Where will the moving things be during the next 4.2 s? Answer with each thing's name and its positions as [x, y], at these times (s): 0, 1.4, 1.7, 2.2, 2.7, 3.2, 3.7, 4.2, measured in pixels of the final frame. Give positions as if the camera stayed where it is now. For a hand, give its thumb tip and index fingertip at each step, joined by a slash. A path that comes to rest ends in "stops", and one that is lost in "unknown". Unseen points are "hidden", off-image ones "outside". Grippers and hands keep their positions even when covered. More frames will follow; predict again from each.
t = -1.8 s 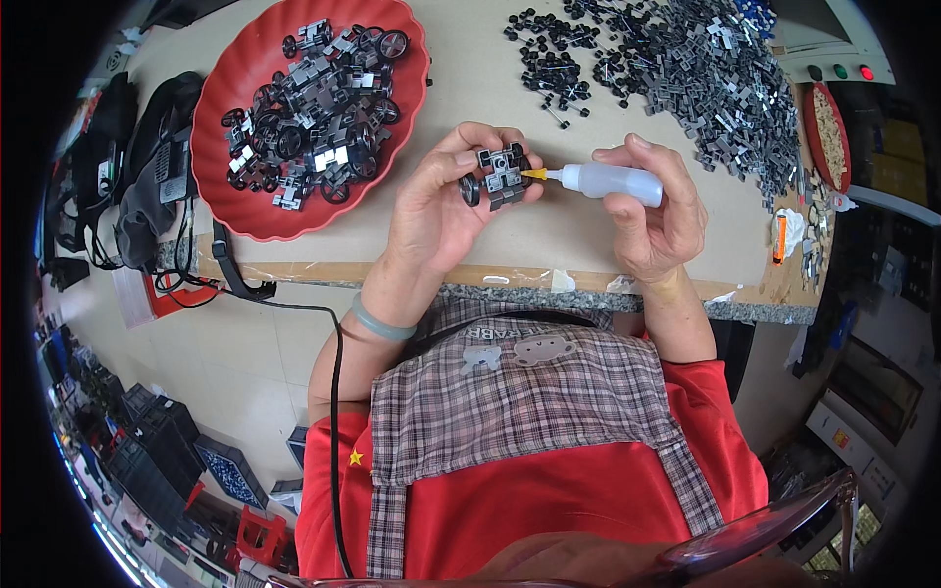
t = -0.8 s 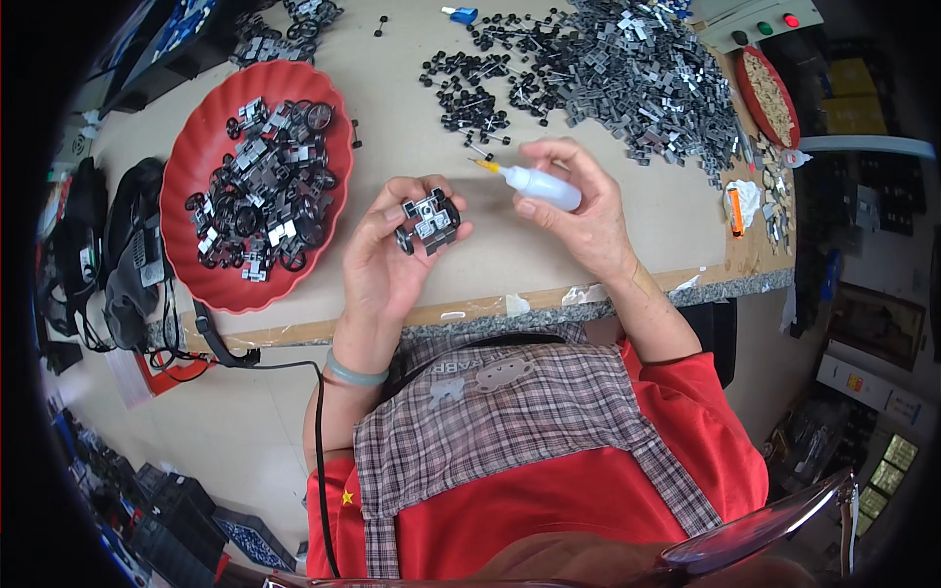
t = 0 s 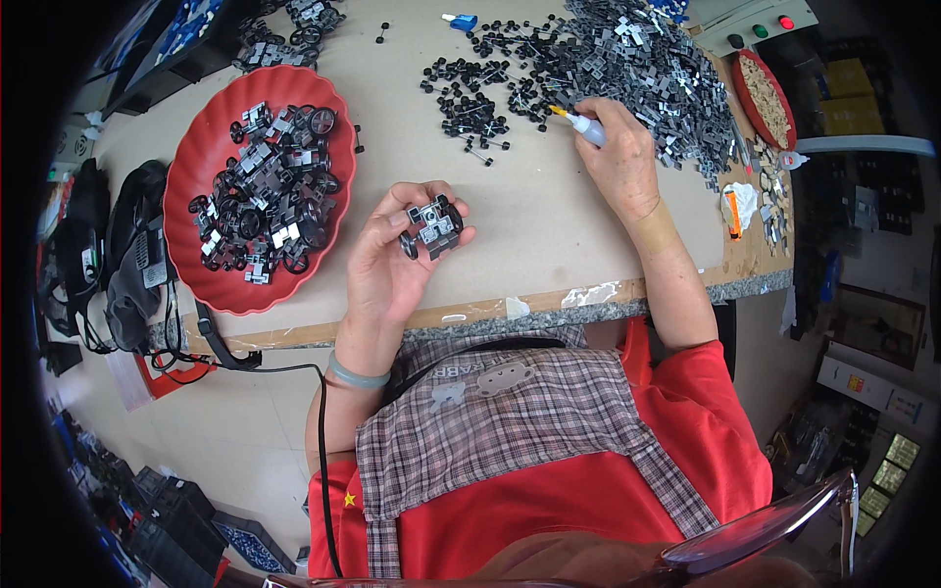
white glue bottle with yellow nozzle: [585, 128] [545, 216] [538, 219] [530, 225] [519, 255] [532, 218] [522, 203] [529, 209]
grey toy chassis with black wheels: [434, 226] [453, 233] [455, 233] [454, 235] [447, 232] [472, 247] [461, 205] [465, 206]
small flat grey plastic piece: hidden [494, 215] [486, 217] [478, 220] [462, 212] hidden hidden hidden
left hand: [403, 215]/[425, 202] [428, 214]/[461, 193] [443, 215]/[464, 192] [448, 214]/[456, 207] [436, 204]/[446, 208] [466, 217]/[481, 194] [477, 220]/[482, 204] [478, 221]/[480, 211]
right hand: [584, 127]/[586, 111] [506, 232]/[495, 190] [497, 234]/[490, 191] [490, 228]/[480, 209] [483, 247]/[465, 220] [497, 253]/[483, 224] [485, 221]/[486, 205] [485, 224]/[493, 213]

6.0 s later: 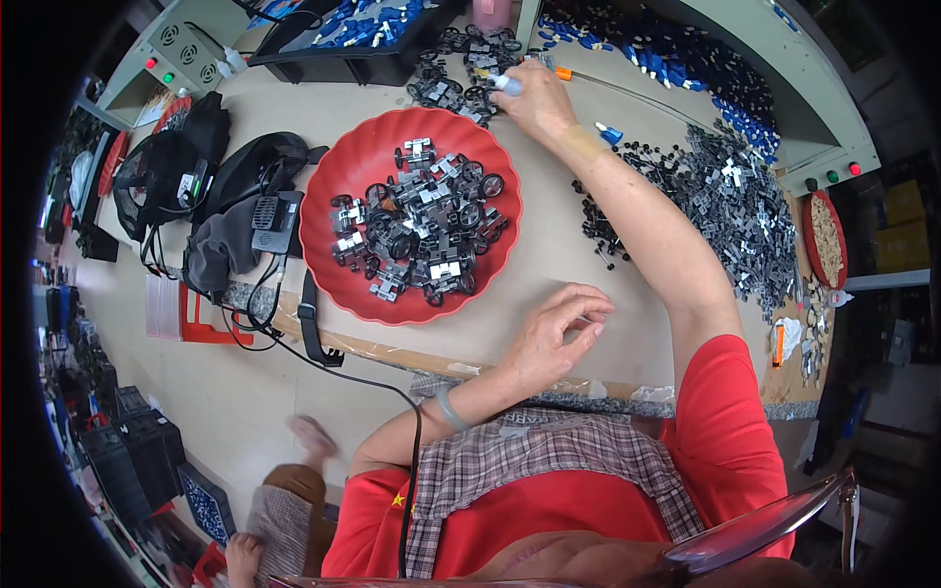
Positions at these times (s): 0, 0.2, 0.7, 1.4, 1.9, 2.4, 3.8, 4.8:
white glue bottle with yellow nozzle: [504, 84] [575, 102] [641, 276] [627, 316] [612, 326] [603, 335] [618, 330] [634, 302]
grey toy chassis with black wheels: hidden [530, 101] [590, 265] [592, 279] [586, 288] [581, 298] [575, 316] [580, 323]
left hand: [596, 326]/[609, 310] [597, 327]/[611, 312] [572, 288]/[583, 265] [579, 296]/[582, 271] [564, 290]/[574, 259] [566, 298]/[580, 263] [560, 293]/[589, 287] [571, 300]/[594, 295]
right hand: [495, 96]/[503, 78] [546, 103]/[548, 102] [615, 281]/[619, 271] [591, 313]/[594, 303] [575, 323]/[585, 315] [565, 340]/[575, 323] [609, 317]/[601, 302] [596, 314]/[596, 297]

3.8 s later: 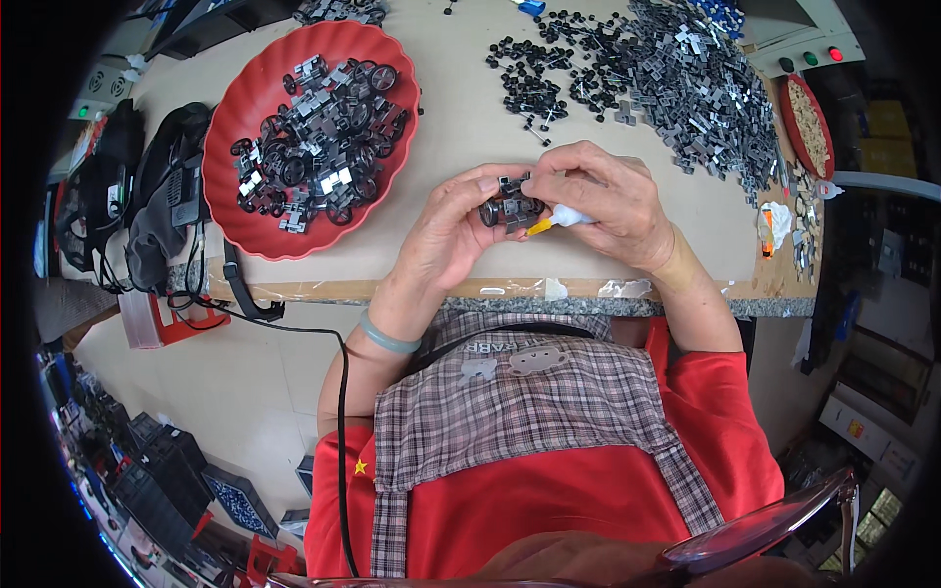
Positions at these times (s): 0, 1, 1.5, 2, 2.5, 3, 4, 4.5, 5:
white glue bottle with yellow nozzle: [566, 216] [582, 181] [586, 189] [583, 183] [586, 204] [583, 210] [594, 179] [598, 171] [595, 187]
left hand: [485, 181]/[524, 171] [500, 187]/[534, 179] [501, 187]/[530, 174] [500, 189]/[531, 175] [496, 185]/[530, 172] [506, 190]/[534, 173] [495, 180]/[530, 165] [471, 167]/[524, 165] [474, 170]/[525, 167]
right hand: [555, 202]/[536, 183] [537, 201]/[533, 180] [533, 194]/[536, 180] [533, 191]/[536, 174] [543, 203]/[538, 174] [546, 196]/[551, 178] [547, 188]/[554, 156] [571, 187]/[588, 134] [586, 199]/[621, 128]

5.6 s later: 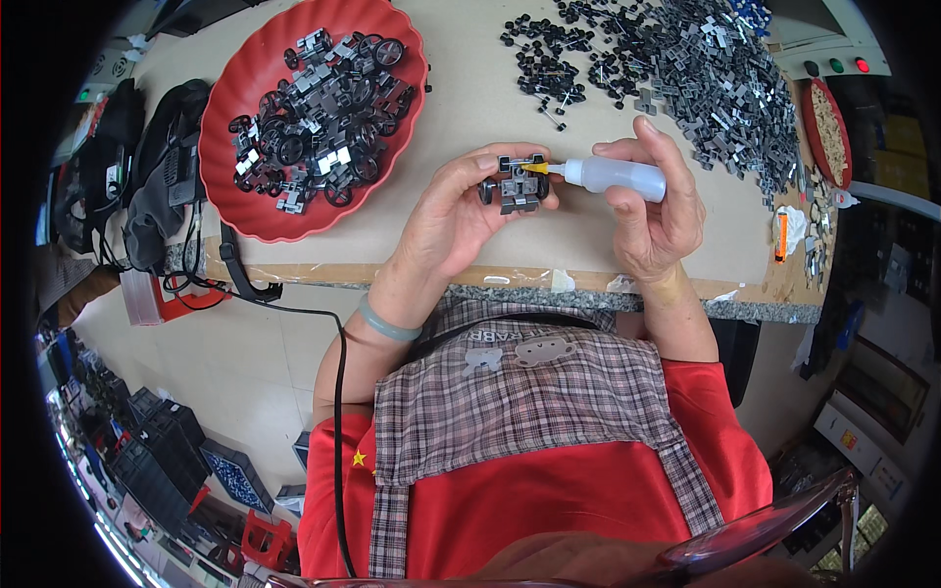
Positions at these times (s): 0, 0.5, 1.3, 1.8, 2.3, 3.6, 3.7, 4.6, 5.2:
white glue bottle with yellow nozzle: [610, 176] [627, 173] [613, 175] [603, 187] [599, 183] [598, 184] [601, 184] [608, 185] [670, 145]
small axle with two black wheels: [520, 162] [517, 155] [518, 156] [514, 155] hidden hidden [515, 155] [507, 152] [502, 150]
right hand: [591, 193]/[635, 122] [609, 193]/[653, 121] [591, 193]/[640, 127] [590, 205]/[629, 130] [582, 200]/[622, 128] [581, 201]/[620, 128] [585, 201]/[623, 130] [590, 198]/[639, 135] [663, 157]/[688, 117]

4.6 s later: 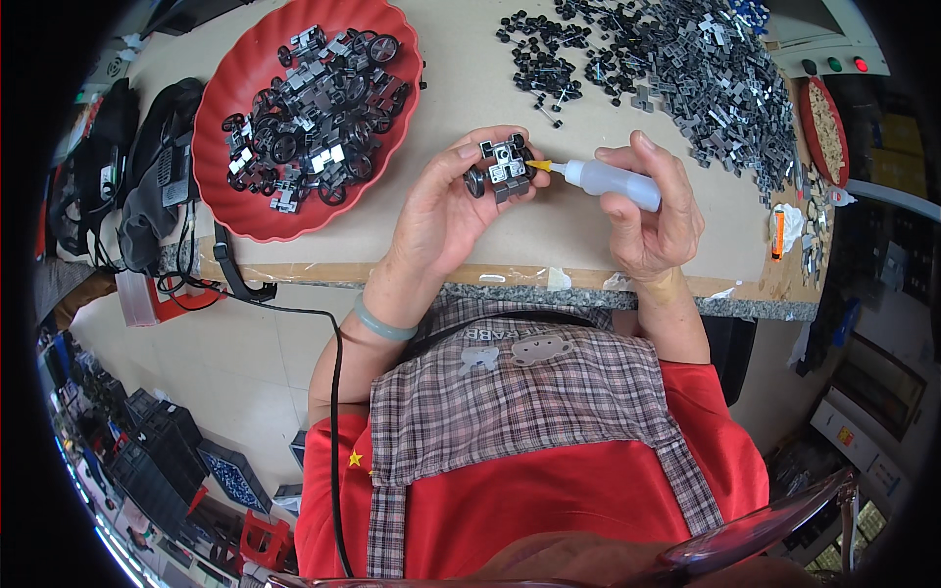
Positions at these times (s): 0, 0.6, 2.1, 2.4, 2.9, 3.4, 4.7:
white glue bottle with yellow nozzle: [606, 181] [668, 141] [615, 184] [610, 189] [611, 187] [615, 175] [607, 195]
grey toy chassis with black wheels: [506, 170] [503, 167] [531, 184] stops
right hand: [587, 194]/[637, 131] [661, 153]/[686, 113] [564, 189]/[562, 166] [567, 189]/[558, 166] stops

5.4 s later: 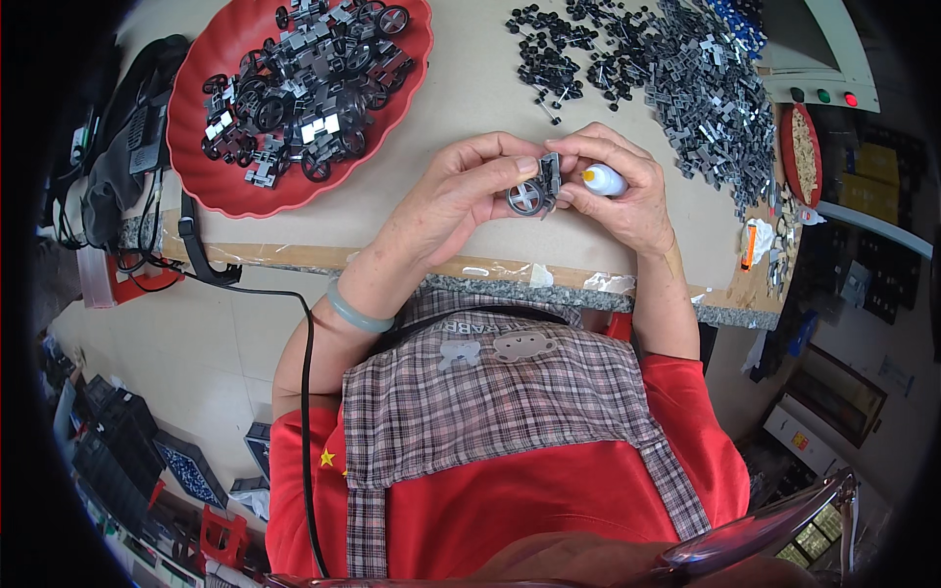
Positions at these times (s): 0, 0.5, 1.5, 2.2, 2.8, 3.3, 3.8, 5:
white glue bottle with yellow nozzle: [601, 179] [602, 180] [605, 165] [582, 163] [595, 151] [588, 160] [591, 148] [393, 11]
grey toy chassis with black wheels: [534, 187] [535, 189] [548, 163] [526, 150] [538, 141] [535, 145] [538, 142] [338, 49]
left hand: [525, 157]/[548, 156] [528, 162]/[547, 157] [536, 164]/[548, 145] [537, 173]/[542, 147] [533, 170]/[530, 141] [524, 167]/[517, 148] [532, 173]/[524, 131] [537, 191]/[546, 174]
right hand: [555, 193]/[551, 146] [558, 201]/[550, 151] [557, 196]/[557, 167] [538, 181]/[547, 164] [560, 162]/[565, 152] [545, 173]/[547, 162] [561, 155]/[555, 150] [345, 41]/[363, 12]

